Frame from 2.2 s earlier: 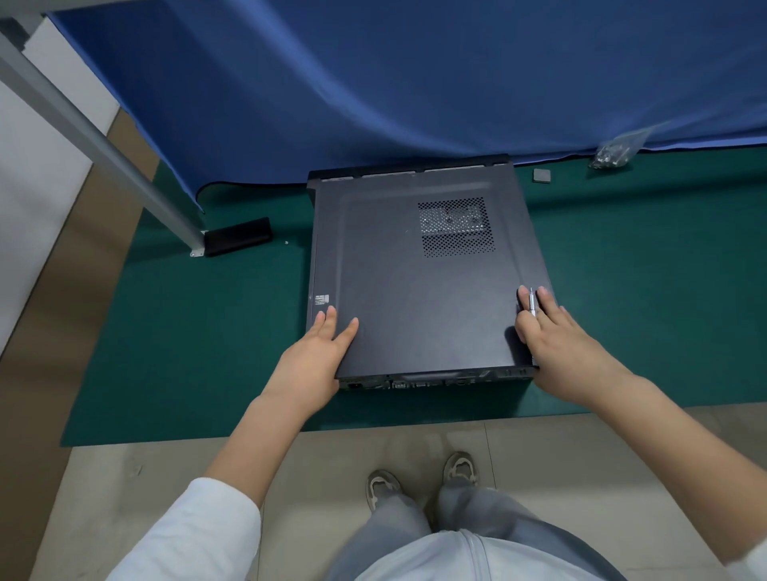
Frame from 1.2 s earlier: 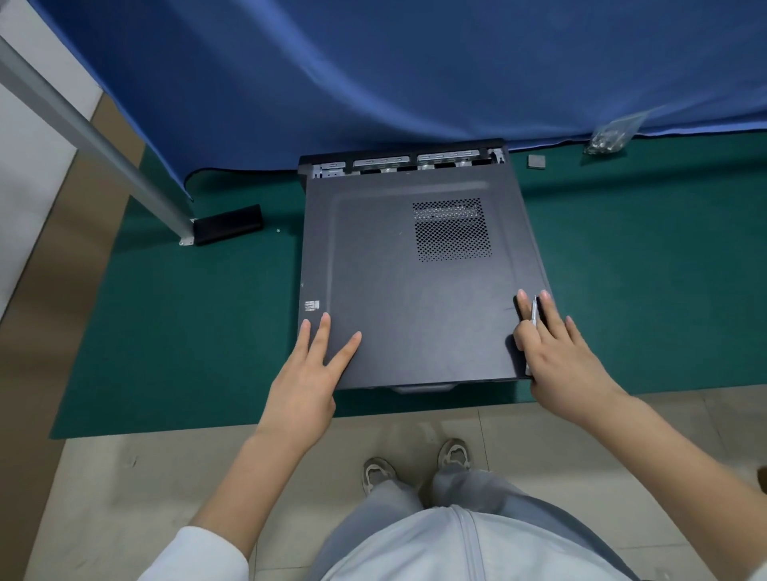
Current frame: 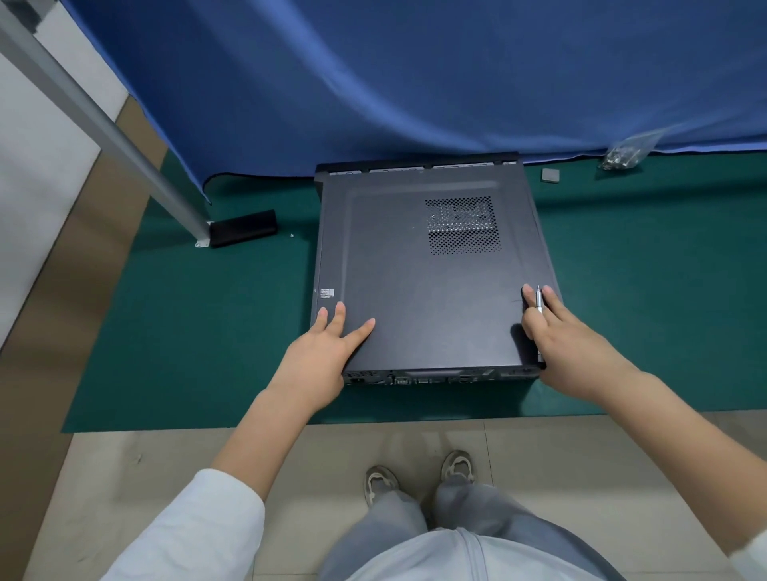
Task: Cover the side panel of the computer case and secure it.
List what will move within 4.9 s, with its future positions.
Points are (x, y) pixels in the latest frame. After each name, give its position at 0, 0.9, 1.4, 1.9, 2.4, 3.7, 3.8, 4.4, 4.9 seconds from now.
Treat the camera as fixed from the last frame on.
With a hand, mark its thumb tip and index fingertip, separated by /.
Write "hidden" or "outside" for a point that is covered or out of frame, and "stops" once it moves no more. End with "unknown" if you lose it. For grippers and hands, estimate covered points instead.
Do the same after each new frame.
slim silver screwdriver: (541, 307) (574, 329) (570, 327) (570, 326) (572, 325) (358, 179) (358, 178) (356, 172) (394, 223)
small silver screw: (292, 236) (292, 236) (292, 236) (292, 236) (292, 236) (290, 233) (294, 232) (326, 223) (369, 212)
left hand: (330, 361)/(372, 309) (354, 370)/(306, 320) (346, 368)/(306, 324) (337, 366)/(306, 325) (327, 368)/(305, 329) (288, 233)/(285, 230) (291, 233)/(288, 230) (292, 213)/(291, 216) (360, 208)/(364, 212)
right hand: (541, 348)/(527, 328) (511, 376)/(552, 326) (512, 370)/(558, 339) (520, 363)/(558, 340) (531, 364)/(560, 340) (346, 197)/(356, 204) (346, 195)/(356, 202) (353, 186)/(343, 176) (390, 225)/(375, 213)

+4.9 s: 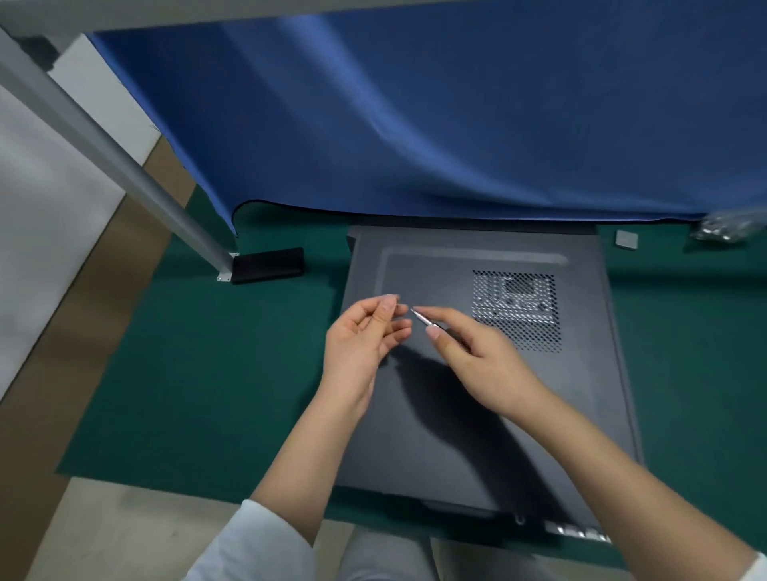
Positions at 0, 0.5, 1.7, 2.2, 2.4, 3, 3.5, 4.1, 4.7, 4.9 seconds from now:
slim silver screwdriver: (431, 325) (520, 420) (565, 543) outside outside outside outside outside stops
small silver screw: (401, 304) (478, 392) (552, 482) (614, 550) (623, 552) (606, 537) (611, 538) (625, 537) (622, 535) (620, 534)
left hand: (391, 301)/(396, 302) (472, 390)/(482, 386) (552, 479)/(557, 471) (620, 560)/(627, 560) (631, 560)/(636, 564) (614, 550)/(618, 550) (619, 548)/(625, 555) (635, 544)/(641, 554) (638, 553)/(638, 552) (635, 550)/(628, 545)
right hand: (426, 328)/(409, 309) (509, 420)/(487, 393) (548, 537)/(556, 537) outside outside outside outside outside outside outside

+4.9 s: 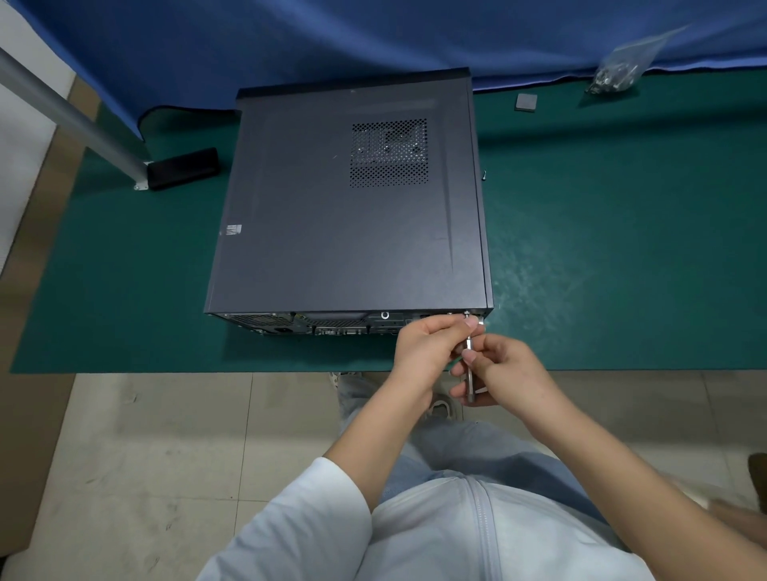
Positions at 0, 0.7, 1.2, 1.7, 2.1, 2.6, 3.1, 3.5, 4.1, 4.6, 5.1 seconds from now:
slim silver screwdriver: (469, 363) (468, 363) (471, 362) (472, 361) (470, 362) (472, 362) (474, 362) (473, 365) (414, 276) (171, 221) (227, 218)
left hand: (474, 321)/(475, 323) (482, 322)/(477, 324) (484, 322)/(479, 325) (482, 322)/(480, 323) (479, 319)/(483, 323) (484, 322)/(480, 324) (482, 322)/(481, 323) (486, 320)/(481, 323) (406, 255)/(424, 256) (170, 199)/(183, 195) (235, 219)/(226, 219)
right hand: (462, 349)/(454, 355) (448, 353)/(458, 357) (446, 359)/(459, 358) (453, 352)/(452, 356) (458, 352)/(454, 357) (462, 352)/(454, 356) (453, 355)/(461, 357) (462, 348)/(453, 357) (399, 287)/(400, 284) (303, 159)/(306, 173) (296, 153)/(310, 157)

